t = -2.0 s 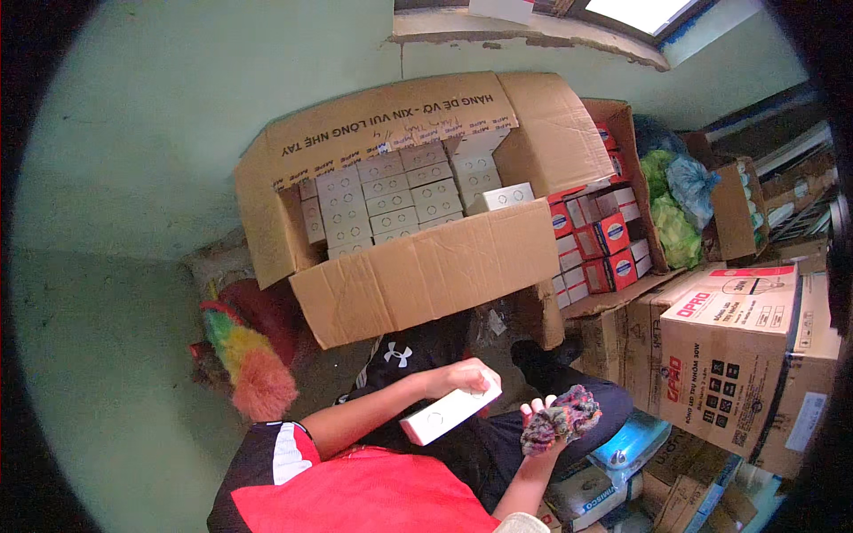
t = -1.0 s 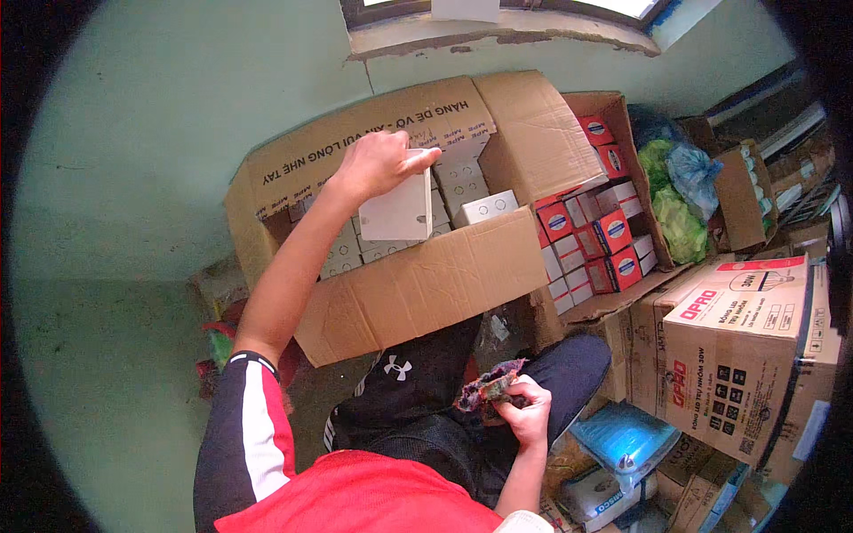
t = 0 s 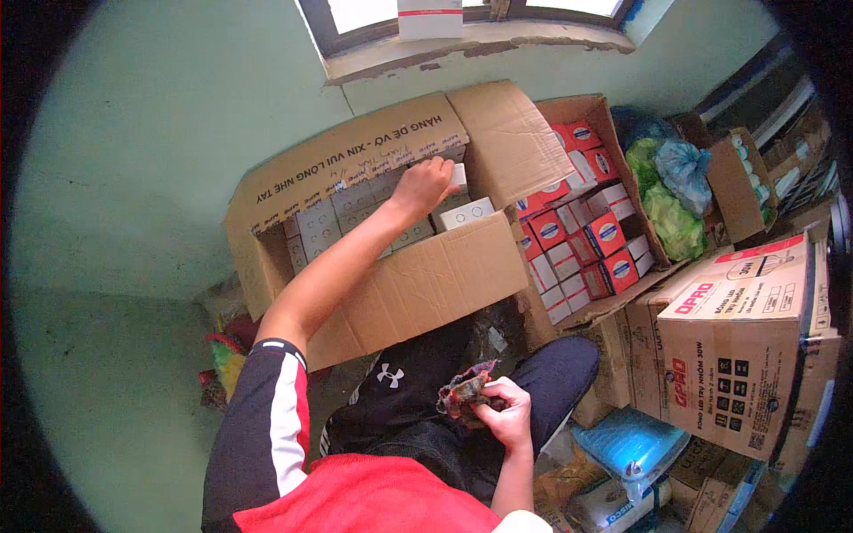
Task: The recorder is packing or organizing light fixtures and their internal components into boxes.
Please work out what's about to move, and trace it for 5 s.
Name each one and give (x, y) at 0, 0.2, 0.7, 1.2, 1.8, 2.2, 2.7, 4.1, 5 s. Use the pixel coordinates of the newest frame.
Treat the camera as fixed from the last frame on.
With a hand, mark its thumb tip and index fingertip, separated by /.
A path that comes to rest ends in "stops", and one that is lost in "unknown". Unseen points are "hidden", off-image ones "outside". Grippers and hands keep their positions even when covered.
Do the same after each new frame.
white plastic junction box: (465, 215) (465, 215) (465, 215) (465, 215) (382, 194) (462, 356) (483, 380) (479, 397) (513, 384)
multicolored cleaning rag: (468, 393) (467, 393) (461, 395) (469, 394) (519, 387) (560, 368) (497, 386) (507, 400) (493, 413)
left hand: (458, 189)/(445, 174) (463, 183)/(454, 167) (445, 175)/(456, 148) (451, 182)/(450, 163) (370, 180)/(379, 180) (415, 282)/(428, 301) (460, 315)/(486, 324) (456, 348)/(484, 353) (480, 338)/(505, 347)
right hand: (477, 405)/(479, 395) (477, 406)/(478, 396) (472, 408)/(475, 397) (474, 408)/(478, 398) (537, 388)/(531, 364) (552, 381)/(578, 366) (477, 398)/(477, 382) (488, 391)/(510, 358) (475, 414)/(488, 385)

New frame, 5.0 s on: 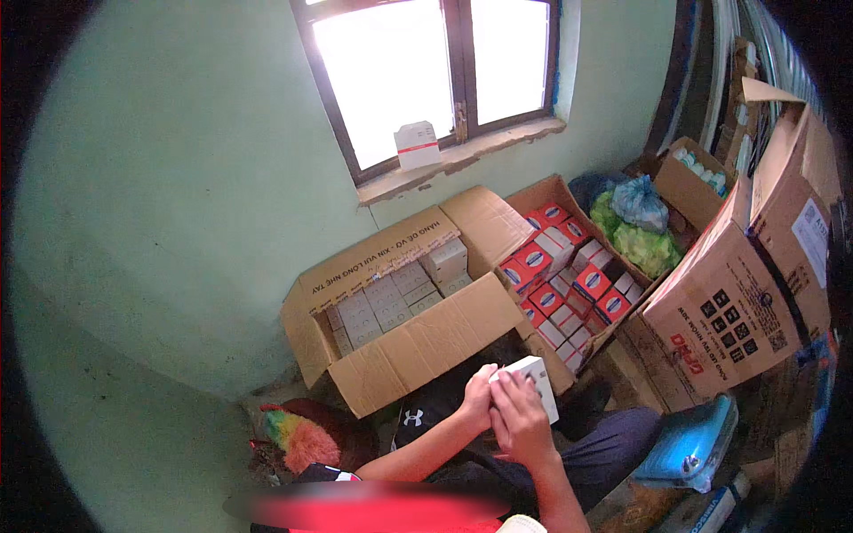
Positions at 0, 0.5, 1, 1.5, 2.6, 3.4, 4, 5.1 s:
white plastic junction box: (528, 392) (527, 393) (520, 390) (519, 444) (524, 376) (556, 378) (541, 366) (540, 364)
multicolored cleaning rag: (513, 404) (528, 390) (538, 393) (538, 373) (498, 365) (536, 360) (559, 365) (556, 354)
left hand: (492, 364)/(515, 368) (506, 358)/(528, 367) (498, 353)/(518, 363) (556, 383)/(558, 375) (505, 373)/(511, 350) (538, 379)/(544, 337) (564, 398)/(570, 380) (570, 395)/(580, 374)
right hand: (498, 409)/(502, 381) (505, 411)/(522, 369) (526, 408)/(532, 379) (574, 377)/(548, 350) (516, 388)/(538, 388) (538, 382)/(557, 381) (547, 382)/(554, 379) (544, 384)/(553, 380)

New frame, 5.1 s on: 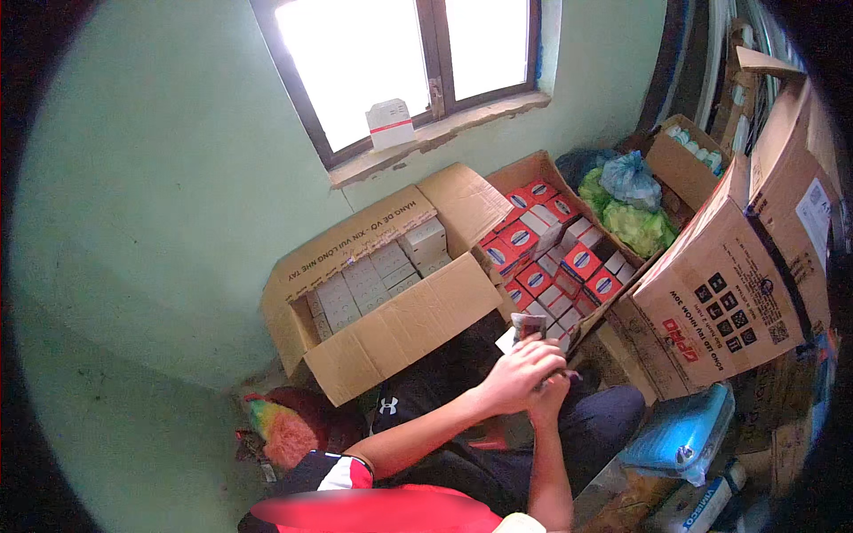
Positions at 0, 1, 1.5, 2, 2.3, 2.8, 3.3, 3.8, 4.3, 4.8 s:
white plastic junction box: (520, 349) (548, 369) (530, 357) (484, 347) (503, 355) (511, 359) (518, 374) (522, 368) (506, 375) (471, 400)
multicolored cleaning rag: (534, 340) hidden hidden (574, 364) (501, 355) (502, 363) (532, 369) (503, 369) (525, 362) (489, 376)
left hand: (551, 383)/(561, 361) (515, 353)/(527, 335) (516, 373)/(498, 352) (488, 368)/(475, 344) (494, 375)/(490, 351) (496, 382)/(494, 355) (512, 393)/(515, 369) (508, 388)/(501, 365) (510, 390)/(505, 365) (509, 400)/(495, 346)
right hand: (526, 370)/(535, 366) (592, 373)/(563, 346) (579, 357)/(548, 337) (574, 349)/(596, 336) (491, 361)/(496, 332) (502, 366)/(514, 332) (526, 374)/(532, 344) (505, 375)/(501, 352) (520, 375)/(515, 353) (538, 373)/(507, 336)

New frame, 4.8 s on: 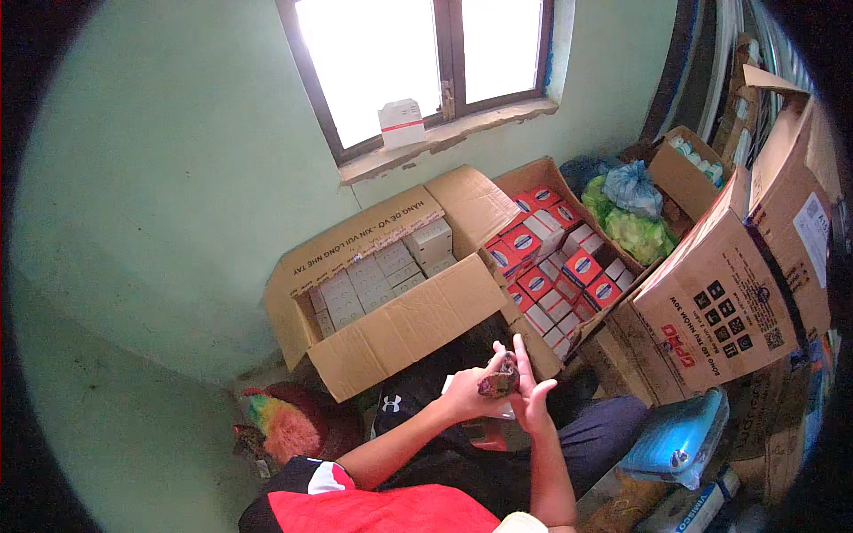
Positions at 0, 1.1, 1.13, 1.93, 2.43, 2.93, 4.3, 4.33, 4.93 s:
white plastic junction box: (480, 400) (506, 373) (509, 375) (517, 375) (515, 375) (503, 373) (562, 351) (563, 350) (508, 341)
multicolored cleaning rag: (500, 377) (497, 336) (507, 344) (523, 371) (520, 376) (502, 336) hidden hidden (597, 365)
left hand: (517, 401)/(505, 348) (512, 344)/(512, 315) (519, 350)/(522, 321) (522, 375)/(537, 353) (521, 378)/(536, 356) (508, 344)/(510, 333) (493, 369)/(509, 359) (499, 382)/(512, 367) (500, 360)/(484, 349)
right hand: (549, 375)/(518, 339) (495, 389)/(515, 380) (497, 386)/(515, 379) (504, 383)/(522, 380) (508, 382)/(522, 379) (501, 392)/(516, 383) (588, 369)/(573, 337) (587, 368)/(573, 337) (583, 352)/(605, 347)

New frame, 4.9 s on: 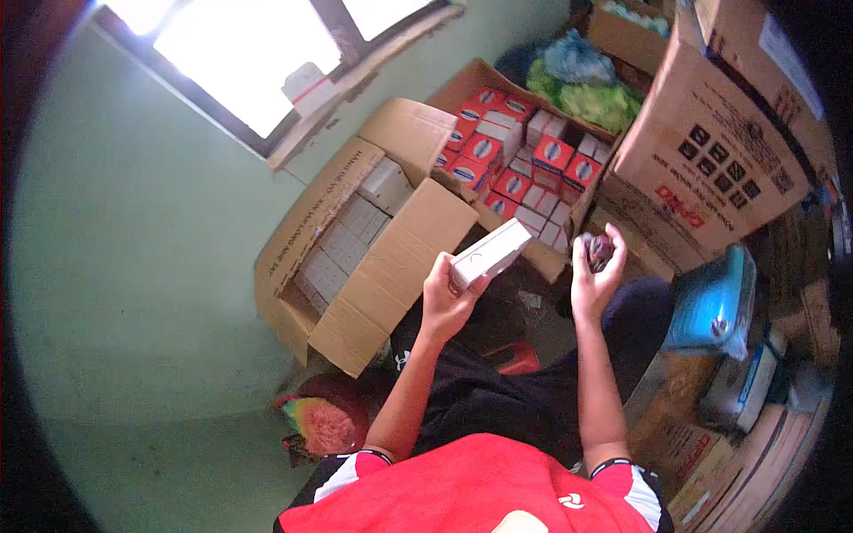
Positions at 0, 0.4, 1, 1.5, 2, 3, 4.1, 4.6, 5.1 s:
white plastic junction box: (489, 255) (518, 278) (519, 284) (546, 275) (541, 288) (475, 316) (472, 314) (448, 301) (456, 306)
multicolored cleaning rag: (596, 251) (531, 257) (520, 264) (488, 295) (535, 294) (501, 290) (510, 271) (496, 295) (464, 280)
left hand: (488, 278)/(468, 271) (492, 306)/(473, 294) (491, 309)/(475, 300) (498, 305)/(482, 297) (493, 307)/(475, 299) (470, 271)/(508, 257) (476, 260)/(502, 239) (454, 258)/(487, 243) (421, 263)/(469, 254)
right hand: (575, 241)/(598, 229) (506, 273)/(509, 249) (504, 283)/(505, 260) (484, 307)/(490, 281) (518, 299)/(526, 280) (504, 306)/(496, 289) (506, 287)/(505, 264) (493, 303)/(491, 289) (462, 301)/(465, 285)

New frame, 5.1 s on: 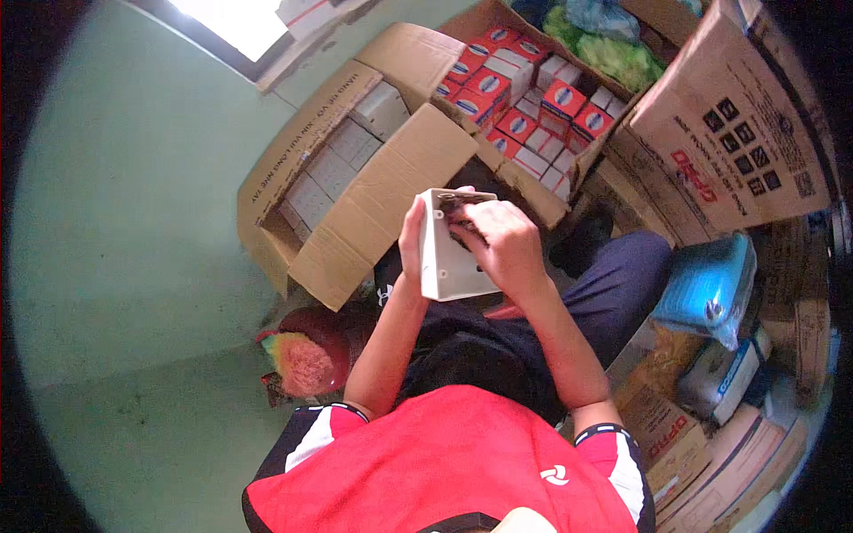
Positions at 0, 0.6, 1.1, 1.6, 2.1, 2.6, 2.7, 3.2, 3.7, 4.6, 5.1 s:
white plastic junction box: (458, 245) (466, 245) (287, 161) (339, 123) (397, 114) stops
multicolored cleaning rag: (461, 217) (473, 265) (558, 222) (556, 222) (546, 208) (529, 207) (529, 209) (517, 212) stops
left hand: (415, 195)/(468, 189) (429, 196)/(475, 195) (233, 168)/(264, 148) (360, 118)/(327, 114) (411, 116)/(389, 108) (415, 117)/(398, 109) (412, 119)/(396, 113) (340, 224)/(332, 221) (354, 241)/(346, 213) (333, 231)/(326, 204) (331, 232)/(318, 215)
right hand: (457, 240)/(461, 223) (476, 284)/(473, 265) (576, 230)/(573, 215) (565, 221)/(567, 211) (549, 207)/(551, 198) (533, 207)/(535, 197) (533, 207)/(534, 196) (526, 210)/(527, 201) (519, 205)/(519, 198) (515, 206)/(513, 201) (524, 206)/(522, 199)

